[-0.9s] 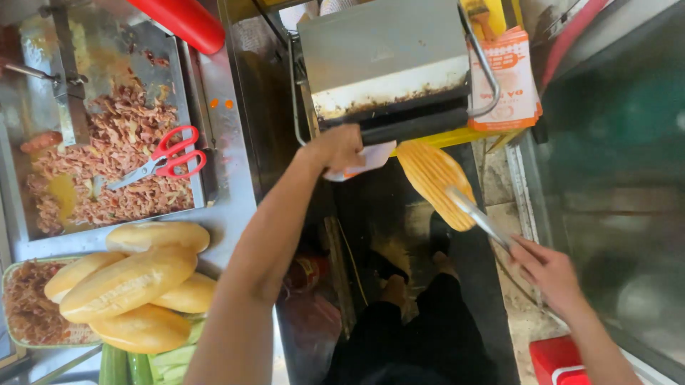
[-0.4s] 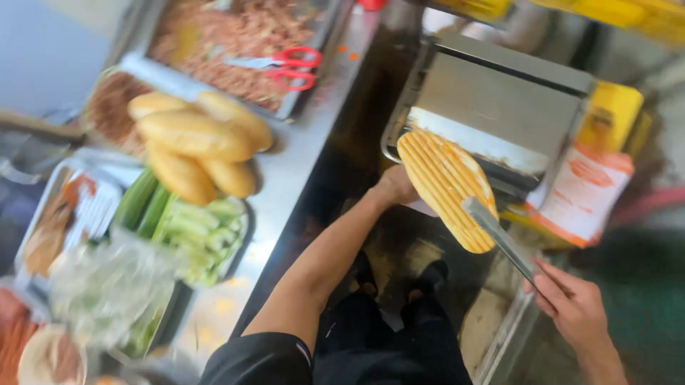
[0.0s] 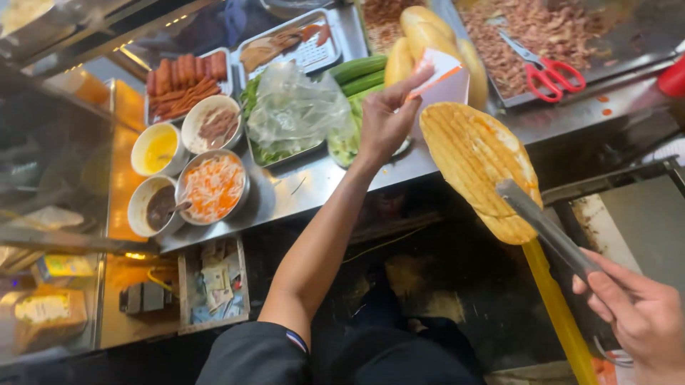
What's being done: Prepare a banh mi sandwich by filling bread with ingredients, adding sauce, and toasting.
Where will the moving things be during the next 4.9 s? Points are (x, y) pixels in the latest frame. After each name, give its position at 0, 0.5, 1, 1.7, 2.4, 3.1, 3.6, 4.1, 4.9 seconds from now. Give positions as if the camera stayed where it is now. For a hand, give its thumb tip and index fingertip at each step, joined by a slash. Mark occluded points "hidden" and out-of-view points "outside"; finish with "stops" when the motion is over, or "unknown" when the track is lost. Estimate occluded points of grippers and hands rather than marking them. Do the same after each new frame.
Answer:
toasted ridged banh mi sandwich: (481, 171) (387, 133) (301, 97) (386, 114) (391, 185) (347, 132) hidden hidden hidden
white and orange paper sleeve: (441, 81) (322, 81) (275, 95) (376, 72) (359, 160) (335, 108) (342, 77) (370, 71) (321, 68)
metal tongs: (557, 241) (365, 129) (373, 55) outside stops
clear plastic bag: (296, 109) (296, 109) (296, 109) (296, 109) (298, 81) (268, 78) (317, 63) (343, 62) (299, 33)
left hand: (427, 99)/(430, 94) (365, 116)/(356, 120) (288, 93)/(286, 89) (369, 83)/(373, 87) (275, 89)/(268, 88) (283, 86)/(284, 86) (331, 90)/(330, 81) (351, 106)/(350, 92) (264, 36)/(264, 45)
right hand: (597, 283)/(586, 255) (426, 154)/(422, 142) (432, 96)/(422, 89) (400, 86)/(390, 85) (384, 149)/(371, 157) (354, 106)/(345, 113) (352, 84)/(345, 84) (342, 89)/(342, 84) (362, 31)/(346, 26)

